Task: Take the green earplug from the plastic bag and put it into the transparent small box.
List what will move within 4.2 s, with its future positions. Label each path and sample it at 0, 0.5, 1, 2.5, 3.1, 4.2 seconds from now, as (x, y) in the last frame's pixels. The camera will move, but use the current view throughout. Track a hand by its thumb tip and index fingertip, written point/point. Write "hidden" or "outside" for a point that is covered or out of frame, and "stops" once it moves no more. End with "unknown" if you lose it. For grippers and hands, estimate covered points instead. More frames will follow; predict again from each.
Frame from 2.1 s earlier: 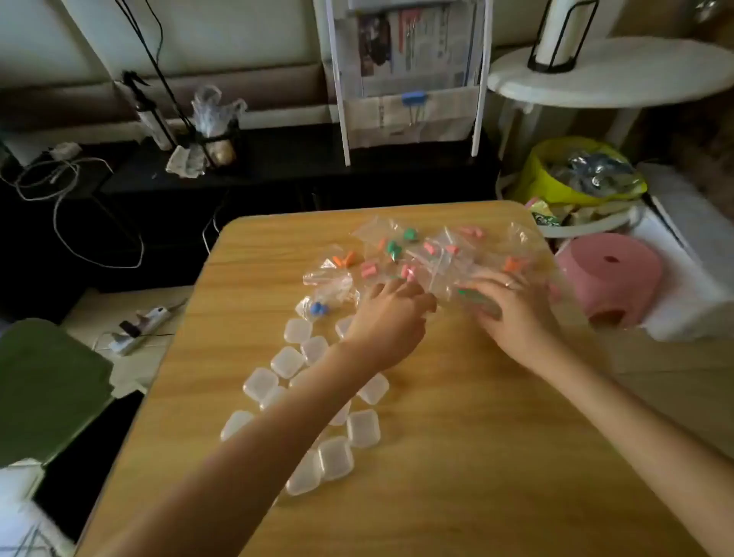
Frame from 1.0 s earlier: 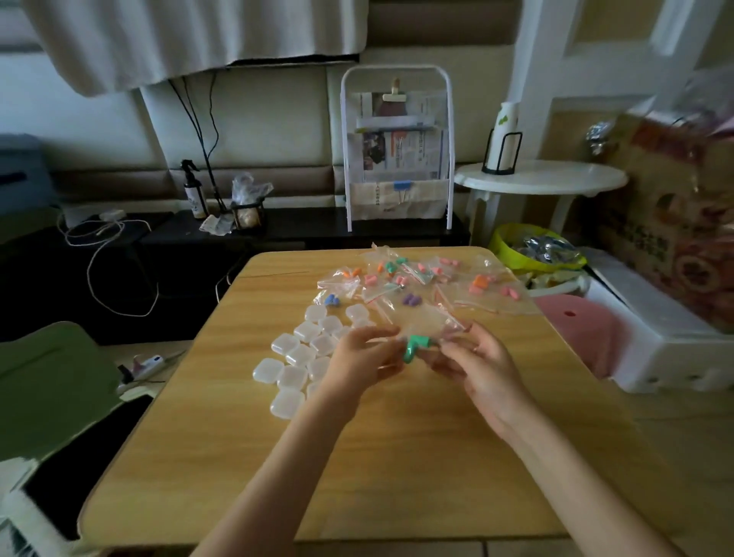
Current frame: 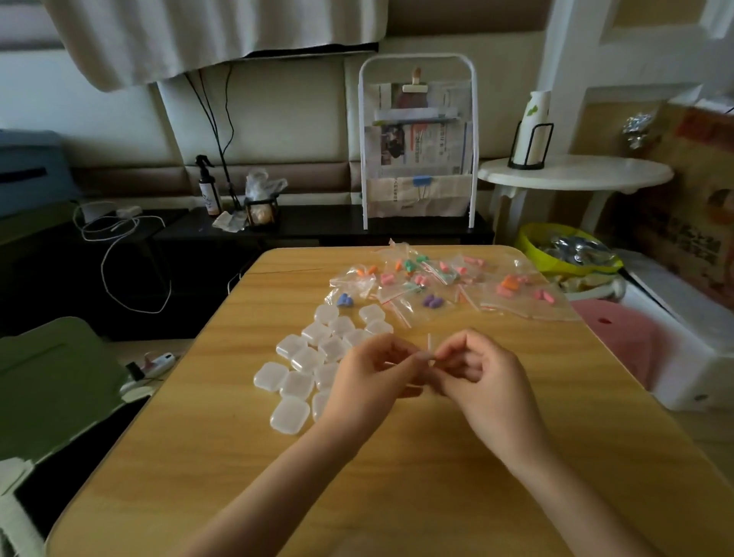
clear zip plastic bag: (430, 358) (435, 364) (427, 355) (434, 353) (432, 343) (437, 341)
left hand: (427, 356)/(425, 363) (429, 353)/(429, 380) (432, 343)/(428, 379) (439, 362)/(421, 380) (426, 351)/(411, 374) (405, 348)/(407, 340)
right hand: (418, 372)/(436, 365) (436, 357)/(436, 370) (425, 353)/(431, 375) (437, 360)/(442, 372) (435, 383)/(426, 378) (426, 361)/(427, 330)

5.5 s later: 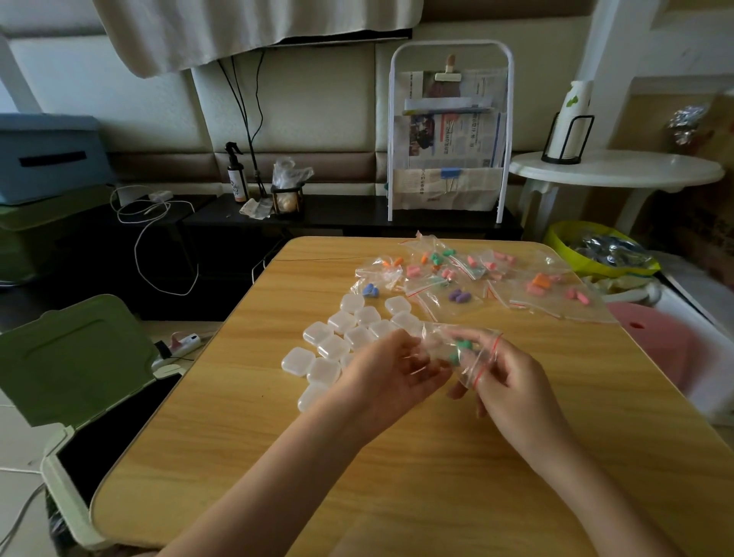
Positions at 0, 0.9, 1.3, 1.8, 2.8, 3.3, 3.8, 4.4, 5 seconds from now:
clear zip plastic bag: (459, 350) (440, 350) (441, 344) (517, 311) (503, 352) stops
green earplugs: (460, 349) (456, 356) (492, 331) (553, 319) (480, 367) (474, 403) hidden hidden hidden
small transparent box: hidden hidden hidden hidden (415, 368) (401, 367) (438, 371) (453, 375) (438, 362)
left hand: (426, 343)/(435, 346) (428, 351)/(435, 344) (420, 346)/(414, 332) (483, 304)/(487, 297) (447, 374)/(440, 339) (419, 377)/(415, 334) (463, 406)/(451, 344) (464, 401)/(456, 352) (447, 382)/(422, 345)
right hand: (460, 350)/(443, 331) (449, 370)/(450, 362) (488, 333)/(476, 330) (550, 328)/(549, 294) (461, 370)/(458, 354) (475, 382)/(443, 381) (450, 356)/(434, 377) (462, 367)/(446, 389) (464, 371)/(455, 360)

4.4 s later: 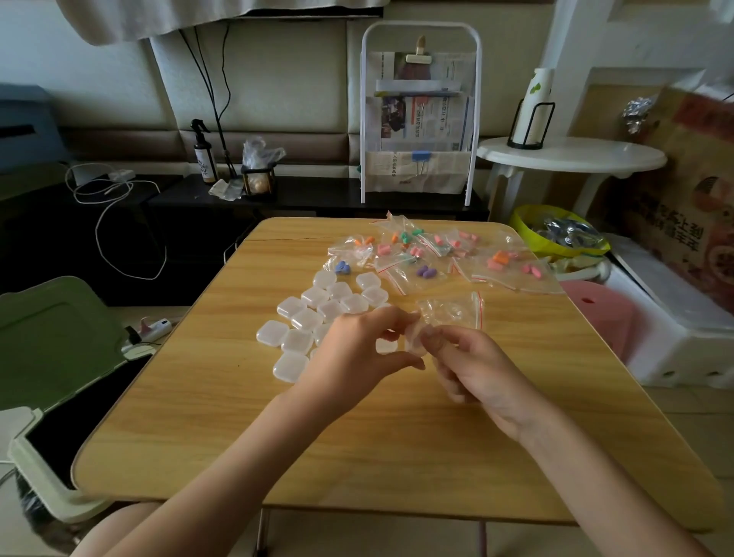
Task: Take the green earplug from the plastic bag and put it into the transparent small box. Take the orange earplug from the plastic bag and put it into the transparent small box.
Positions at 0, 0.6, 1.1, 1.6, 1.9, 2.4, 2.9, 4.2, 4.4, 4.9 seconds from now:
clear zip plastic bag: (452, 311) (452, 311) (452, 311) (452, 311) (452, 311) (452, 311) (452, 311) (452, 311) (452, 311) (436, 308)
green earplugs: hidden hidden hidden (441, 334) (436, 328) (426, 340) (415, 343) (464, 334) (459, 346) (459, 346)
small transparent box: (415, 336) (402, 326) (417, 336) (403, 327) (414, 337) (422, 337) (417, 334) (464, 334) (459, 346) (460, 347)
left hand: (425, 359)/(418, 317) (410, 344)/(388, 311) (420, 361)/(421, 320) (414, 349)/(411, 313) (427, 357)/(421, 321) (419, 339)/(425, 325) (406, 336)/(415, 330) (366, 325)/(382, 314) (383, 335)/(387, 307) (398, 337)/(398, 305)
right hand: (422, 326)/(410, 349) (425, 332)/(418, 325) (442, 318)/(415, 317) (436, 336)/(434, 317) (425, 334)/(422, 310) (421, 347)/(419, 331) (421, 334)/(424, 331) (459, 345)/(450, 330) (448, 352)/(444, 338) (454, 307)/(441, 292)

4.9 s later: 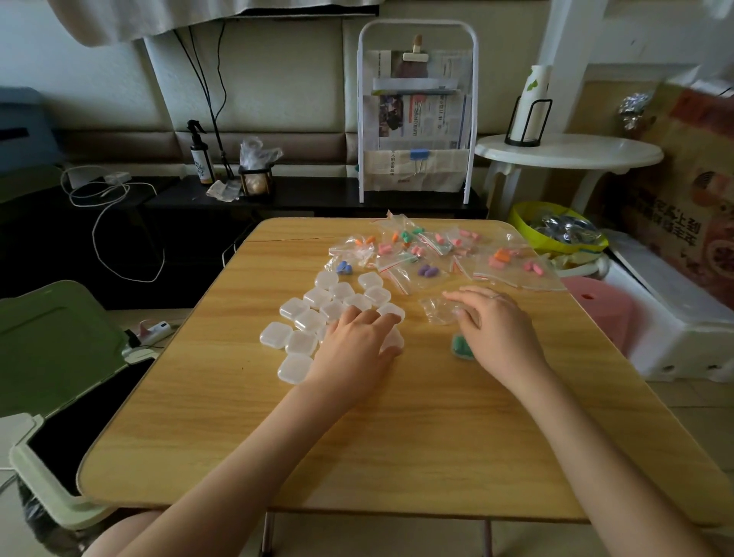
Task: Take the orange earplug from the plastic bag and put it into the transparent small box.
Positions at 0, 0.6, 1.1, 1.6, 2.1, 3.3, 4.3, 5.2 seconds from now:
clear zip plastic bag: (443, 308) (490, 314) stops
clear zip plastic bag: (502, 253) (502, 253) (498, 249) (409, 287) (397, 305) (398, 308) (395, 311) (405, 305)
orange earplugs: (502, 256) (502, 256) hidden hidden hidden hidden hidden (380, 316)
left hand: (402, 337)/(401, 304) (400, 334)/(397, 300) (402, 325)/(401, 304) (436, 315)/(416, 309) (410, 326)/(386, 312) (393, 302)/(391, 323) (393, 305)/(375, 333) (379, 296)/(369, 297)
right hand: (457, 306)/(444, 291) (487, 283)/(486, 283) (496, 250)/(492, 243) (411, 296)/(422, 301) (406, 305)/(396, 312) (397, 307)/(401, 330) (405, 340)/(397, 342) (390, 310)/(375, 275)

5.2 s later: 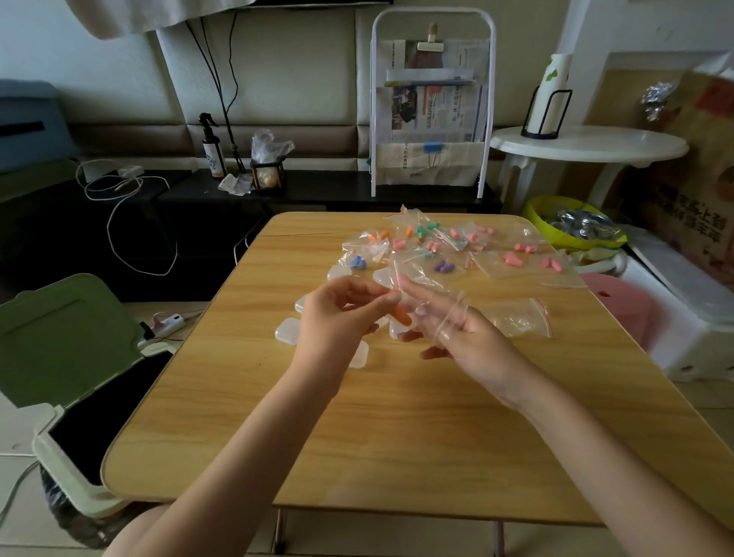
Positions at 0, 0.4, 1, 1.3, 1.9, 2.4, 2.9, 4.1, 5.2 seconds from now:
clear zip plastic bag: (427, 304) (420, 302) (419, 310) (422, 315) (412, 312) (421, 312) (409, 317) (425, 326) (413, 327)
orange earplugs: (400, 315) (404, 307) (412, 311) (409, 311) (401, 324) (427, 303) (426, 309) (439, 325) (418, 356)
left hand: (399, 293)/(388, 295) (384, 297)/(372, 285) (385, 299)/(375, 295) (393, 306)/(377, 293) (372, 305)/(355, 302) (396, 293)/(398, 298) (389, 306)/(387, 313) (420, 325)/(408, 317) (377, 308)/(405, 307)
right hand: (411, 309)/(396, 273) (406, 319)/(409, 308) (405, 317)/(398, 302) (411, 318)/(387, 298) (403, 321)/(388, 300) (432, 307)/(419, 304) (420, 316)/(419, 315) (433, 326)/(419, 324) (412, 349)/(389, 341)

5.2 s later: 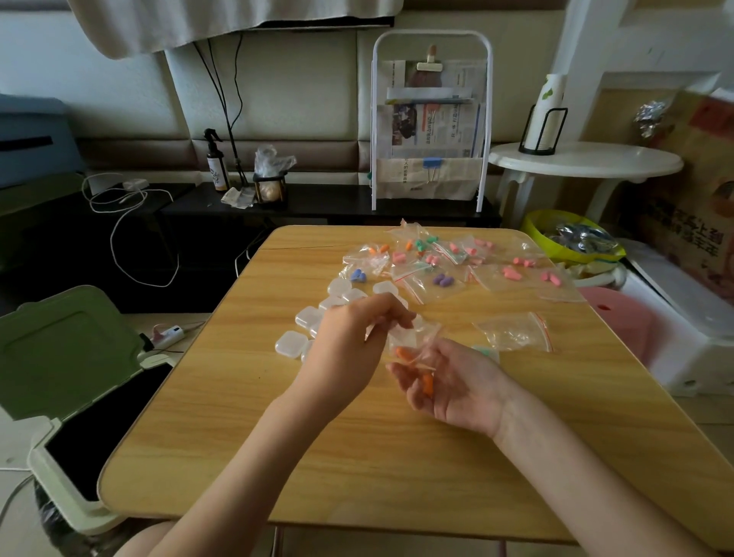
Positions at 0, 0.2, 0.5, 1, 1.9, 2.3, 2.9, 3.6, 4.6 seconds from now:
clear zip plastic bag: (413, 341) (410, 337) (408, 331) (406, 329) (390, 327) (388, 336) (408, 329) (423, 305) (486, 311)
orange earplugs: (417, 370) (417, 369) (422, 364) (428, 373) (416, 322) (418, 319) (432, 317) hidden hidden
small transparent box: (404, 341) (404, 341) (404, 341) (404, 341) (404, 341) hidden hidden hidden (417, 330)
left hand: (376, 322)/(404, 321) (377, 320)/(400, 317) (408, 339)/(411, 321) (386, 331)/(387, 332) (379, 321)/(390, 328) (386, 331)/(403, 336) (398, 329)/(408, 339) (419, 321)/(397, 307) (431, 340)/(423, 306)
right hand: (412, 363)/(389, 355) (405, 357)/(387, 353) (407, 331)/(392, 338) (404, 340)/(391, 349) (423, 320)/(424, 305) (426, 315)/(423, 313) (442, 306)/(433, 319) (447, 300)/(434, 315) (511, 289)/(493, 290)

